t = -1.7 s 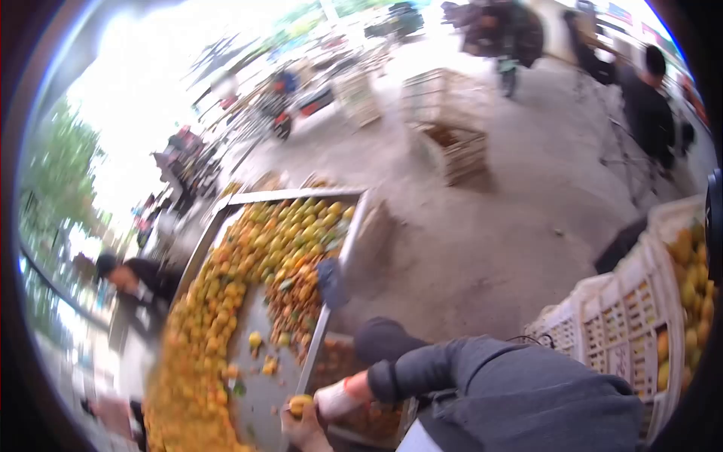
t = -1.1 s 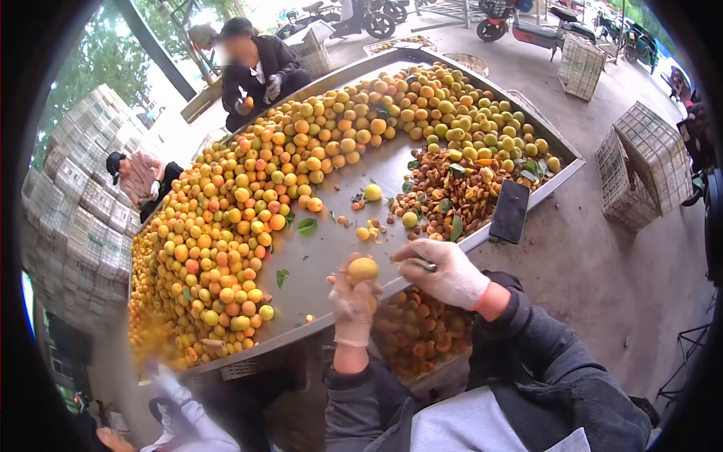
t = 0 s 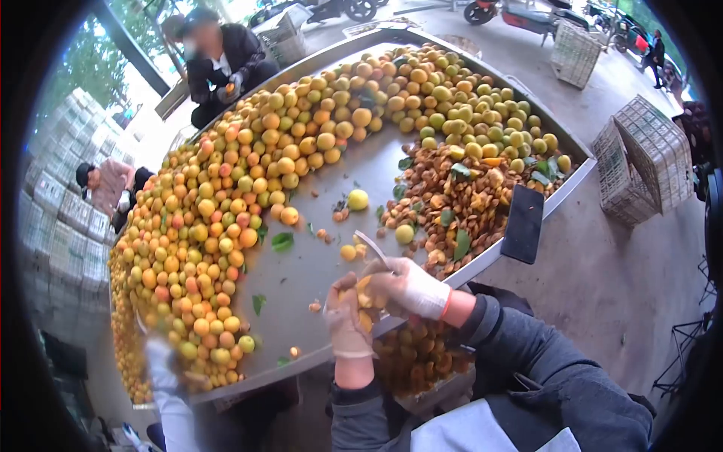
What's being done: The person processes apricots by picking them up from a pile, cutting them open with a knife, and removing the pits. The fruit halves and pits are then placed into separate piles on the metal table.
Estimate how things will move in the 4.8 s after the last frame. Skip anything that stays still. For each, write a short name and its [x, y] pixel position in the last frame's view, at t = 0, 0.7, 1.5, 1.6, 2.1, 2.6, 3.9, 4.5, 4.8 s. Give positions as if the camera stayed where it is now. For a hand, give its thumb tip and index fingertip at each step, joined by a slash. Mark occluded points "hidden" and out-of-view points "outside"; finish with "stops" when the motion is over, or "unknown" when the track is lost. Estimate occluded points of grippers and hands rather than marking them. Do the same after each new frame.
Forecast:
curved knife with red handle: [386, 266] [430, 231] [404, 242] [396, 252] [401, 246] [403, 246] [363, 297] [374, 290] [390, 262]
yellow-orange apricot: [366, 294] [364, 304] [366, 311] [364, 308] [367, 318] [373, 309] [358, 315] [357, 295] [363, 255]
left hand: [350, 283]/[346, 275] [339, 294]/[371, 288] [371, 307]/[370, 295] [371, 302]/[373, 294] [385, 313]/[369, 302] [340, 291]/[376, 290] [361, 305]/[365, 298] [358, 298]/[359, 291] [343, 290]/[331, 283]
right hand: [373, 278]/[366, 281] [403, 211]/[395, 198] [379, 228]/[370, 221] [367, 241]/[358, 230] [387, 229]/[381, 216] [392, 218]/[389, 206] [367, 308]/[350, 285] [360, 303]/[349, 283] [366, 267]/[376, 277]

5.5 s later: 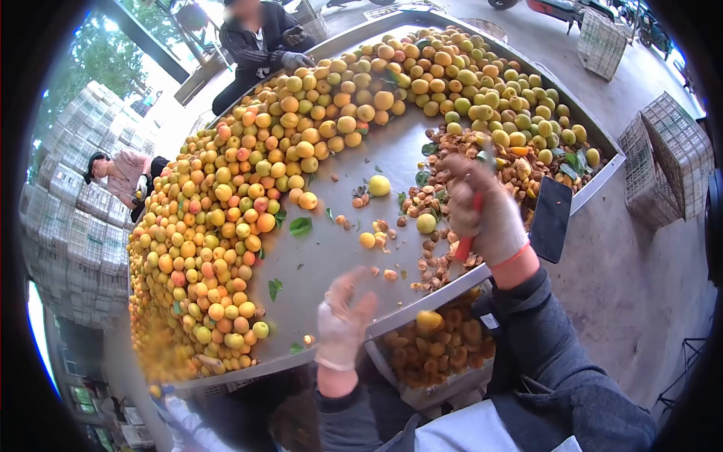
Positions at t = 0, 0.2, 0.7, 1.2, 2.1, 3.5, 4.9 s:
curved knife with red handle: [477, 203] [457, 211] [446, 179] [455, 172] [533, 135] [394, 259] [407, 270]
yellow-green apricot: [378, 185] [378, 185] [370, 194] [331, 248] [473, 107] hidden hidden
small green apricot: [426, 223] [426, 223] [426, 223] [426, 223] [458, 91] hidden hidden
orange apricot: [307, 200] [307, 200] [307, 200] [307, 200] [307, 200] [362, 257] [341, 284]
left hand: [378, 295]/[361, 268] [348, 218]/[341, 200] [371, 202]/[368, 185] [319, 245]/[327, 233] [429, 78]/[427, 99] [356, 264]/[364, 244] [351, 292]/[330, 268]
right hand: [462, 173]/[446, 172] [444, 187]/[433, 185] [420, 185]/[411, 183] [428, 178]/[419, 174] [513, 122]/[504, 117] [373, 265]/[369, 242] [381, 290]/[371, 277]

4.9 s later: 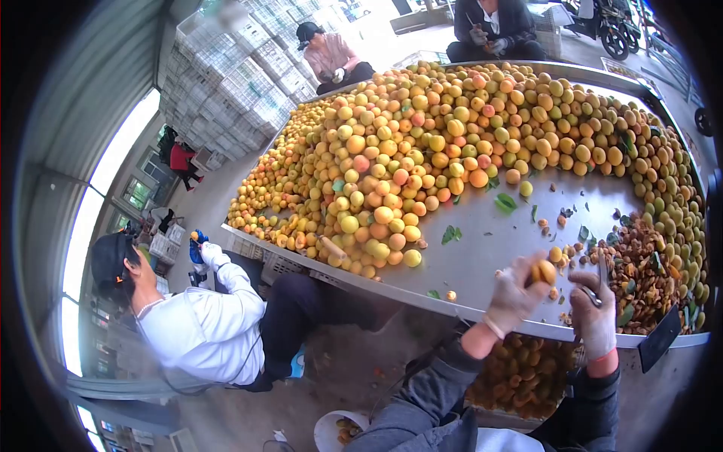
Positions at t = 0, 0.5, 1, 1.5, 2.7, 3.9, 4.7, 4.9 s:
curved knife with red handle: [599, 296] [585, 320] [640, 297] [604, 286] [654, 285] [562, 311] [567, 298] [604, 287]
orange apricot: [542, 272] [539, 275] [567, 306] [559, 296] hidden hidden hidden hidden
tiny yellow apricot: [555, 254] [555, 254] [555, 254] [555, 254] [556, 256] [533, 287] [574, 283] [583, 238]
left hand: [542, 285]/[540, 254] [534, 260]/[545, 256] [568, 287]/[572, 292] [560, 279]/[572, 284] [571, 263]/[572, 251] [560, 278]/[556, 251] [527, 263]/[533, 255] [528, 265]/[531, 257]
right hand: [573, 298]/[570, 284] [573, 334]/[564, 314] [627, 276]/[629, 263] [615, 259]/[616, 248] [650, 272]/[647, 260] [555, 320]/[547, 313] [565, 306]/[558, 300] [588, 289]/[581, 285]

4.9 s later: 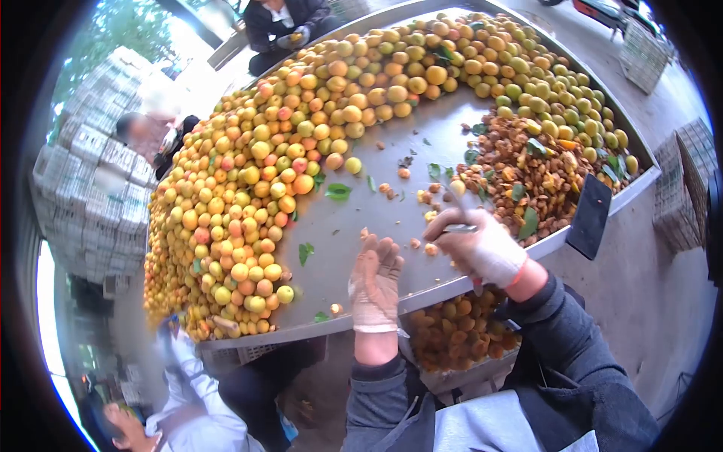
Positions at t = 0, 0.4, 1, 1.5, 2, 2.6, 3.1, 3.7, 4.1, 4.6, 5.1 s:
curved knife with red handle: [465, 228] [464, 218] [475, 175] [474, 181] [507, 195] [445, 278] [435, 273] [443, 275] [437, 277] [427, 283] [447, 245]
large golden apricot: hidden hidden hidden hidden [364, 222] [411, 248] [416, 255] [422, 258] [415, 256] [420, 268] [425, 254]
round orange apricot: hidden hidden [311, 184] [364, 197] [361, 185] stops
left hand: [368, 252]/[372, 239] [382, 239]/[373, 225] [311, 168]/[293, 175] [378, 223]/[362, 208] [378, 226]/[354, 219] [385, 256]/[394, 228] [432, 263]/[402, 240] [444, 272]/[409, 238] [437, 268]/[406, 237] [429, 287]/[421, 243] [432, 265]/[407, 227]
right hand: [444, 242]/[435, 241] [438, 227]/[430, 223] [445, 179]/[442, 171] [449, 188]/[442, 177] [479, 198]/[473, 189] [440, 288]/[430, 279] [429, 277]/[424, 273] [436, 276]/[421, 266] [431, 275]/[422, 265] [415, 315]/[409, 315] [428, 266]/[426, 232]

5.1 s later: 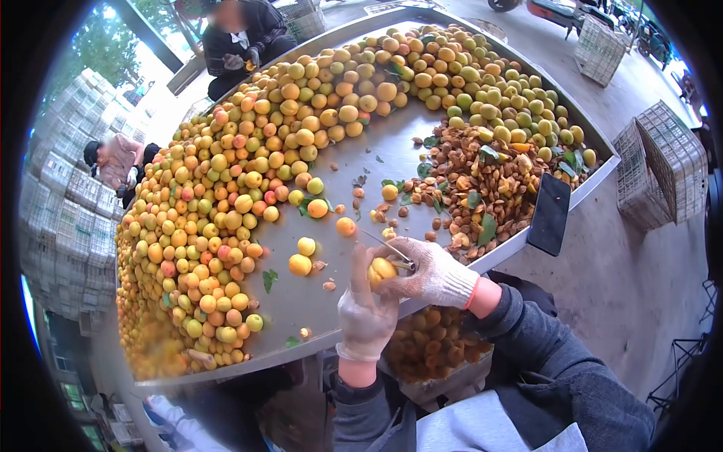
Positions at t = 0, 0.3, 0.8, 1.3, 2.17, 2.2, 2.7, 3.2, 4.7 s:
curved knife with red handle: [404, 261] [409, 265] [408, 272] [476, 228] [427, 247] [436, 233] [397, 263] [419, 240] [384, 297]
large golden apricot: [382, 272] [376, 290] [395, 303] [407, 290] [391, 297] [383, 293] [357, 284] [445, 341] hidden
golden apricot: [299, 264] [299, 264] [299, 264] [299, 264] [299, 264] [299, 264] [299, 264] [299, 264] [358, 288]
left hand: [391, 281]/[362, 247] [354, 284]/[332, 258] [348, 282]/[391, 269] [384, 278]/[405, 267] [370, 276]/[381, 265] [363, 276]/[375, 265] [333, 279]/[344, 262] [336, 283]/[325, 261] [374, 292]/[359, 268]
right hand: [387, 283]/[382, 250] [387, 286]/[376, 268] [391, 295]/[377, 282] [444, 218]/[440, 204] [419, 211]/[415, 197] [425, 205]/[421, 189] [384, 277]/[378, 262] [398, 258]/[396, 250] [377, 304]/[367, 294]

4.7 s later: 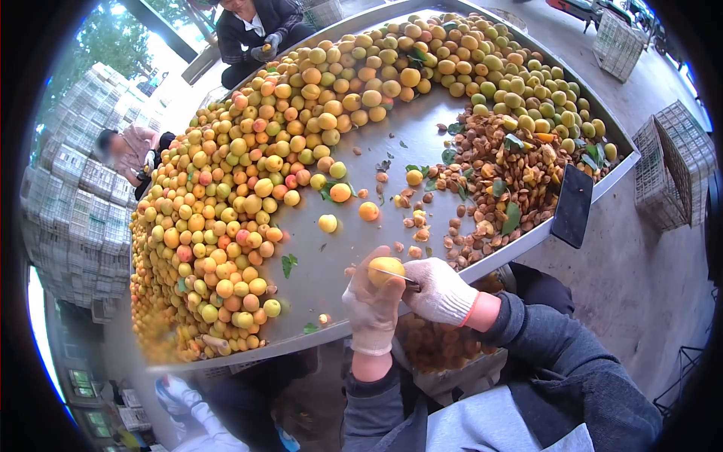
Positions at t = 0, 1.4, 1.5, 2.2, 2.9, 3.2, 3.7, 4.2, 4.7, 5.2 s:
curved knife with red handle: [409, 282] [408, 291] [404, 286] [434, 252] [482, 210] [502, 220] [466, 224] [410, 272] [457, 212] [458, 201]
golden apricot: [385, 272] [387, 275] [377, 272] [383, 266] [402, 280] [432, 280] [429, 286] [388, 260] [403, 284] hidden
left hand: [402, 277]/[385, 252] [408, 290]/[381, 246] [399, 283]/[365, 243] [384, 268]/[361, 244] [370, 263]/[403, 254] [415, 262]/[434, 255] [421, 266]/[432, 256] [380, 263]/[381, 242] [381, 275]/[397, 257] [375, 211]/[363, 206]
right hand: [402, 290]/[392, 280] [390, 319]/[382, 319] [398, 304]/[394, 305] [408, 271]/[401, 247] [454, 203]/[448, 187] [466, 212]/[462, 196] [459, 194]/[454, 180] [403, 278]/[406, 266] [436, 219]/[442, 196] [440, 211]/[439, 199]

